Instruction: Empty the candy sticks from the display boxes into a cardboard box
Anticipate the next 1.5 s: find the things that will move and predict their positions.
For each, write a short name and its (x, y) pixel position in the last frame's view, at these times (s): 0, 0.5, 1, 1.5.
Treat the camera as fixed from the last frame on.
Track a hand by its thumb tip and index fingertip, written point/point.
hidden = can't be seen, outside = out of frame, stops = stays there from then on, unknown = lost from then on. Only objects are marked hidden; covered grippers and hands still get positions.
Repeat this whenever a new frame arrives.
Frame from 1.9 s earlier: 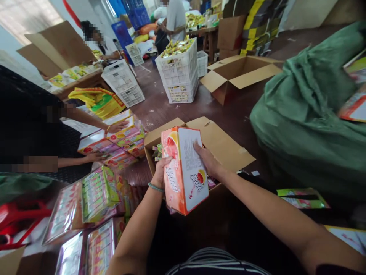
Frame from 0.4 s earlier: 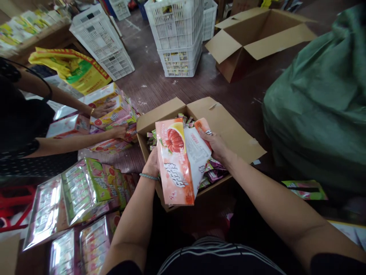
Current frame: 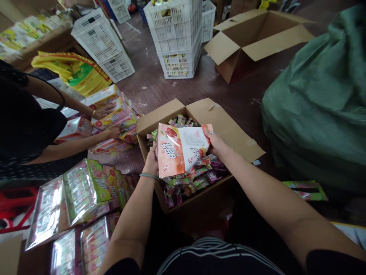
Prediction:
orange and white candy display box: (183, 150) (169, 142) (183, 140) (187, 137)
left hand: (158, 141)/(167, 140) (155, 144)/(162, 137) (139, 137)/(156, 134) (151, 134)/(164, 129)
right hand: (203, 122)/(203, 132) (185, 161)/(193, 128) (202, 143)/(211, 108) (211, 134)/(210, 106)

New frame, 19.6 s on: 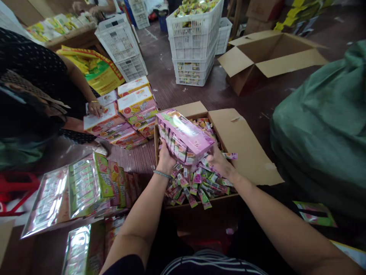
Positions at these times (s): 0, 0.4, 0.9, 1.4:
pink candy display box: (184, 137) (192, 130) (192, 137) (214, 130)
left hand: (163, 137)/(172, 133) (162, 131)/(171, 128) (150, 129)/(164, 123) (155, 128)/(174, 122)

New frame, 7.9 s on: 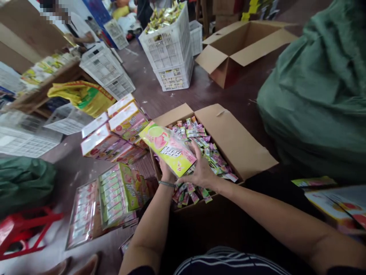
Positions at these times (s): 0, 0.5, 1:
yellow-green candy display box: (168, 148) (173, 145) (174, 143)
left hand: (160, 151)/(165, 145) (137, 145)/(148, 142) (155, 147)/(158, 145)
right hand: (177, 179)/(191, 141) (191, 156)/(199, 128) (200, 142)/(205, 113)

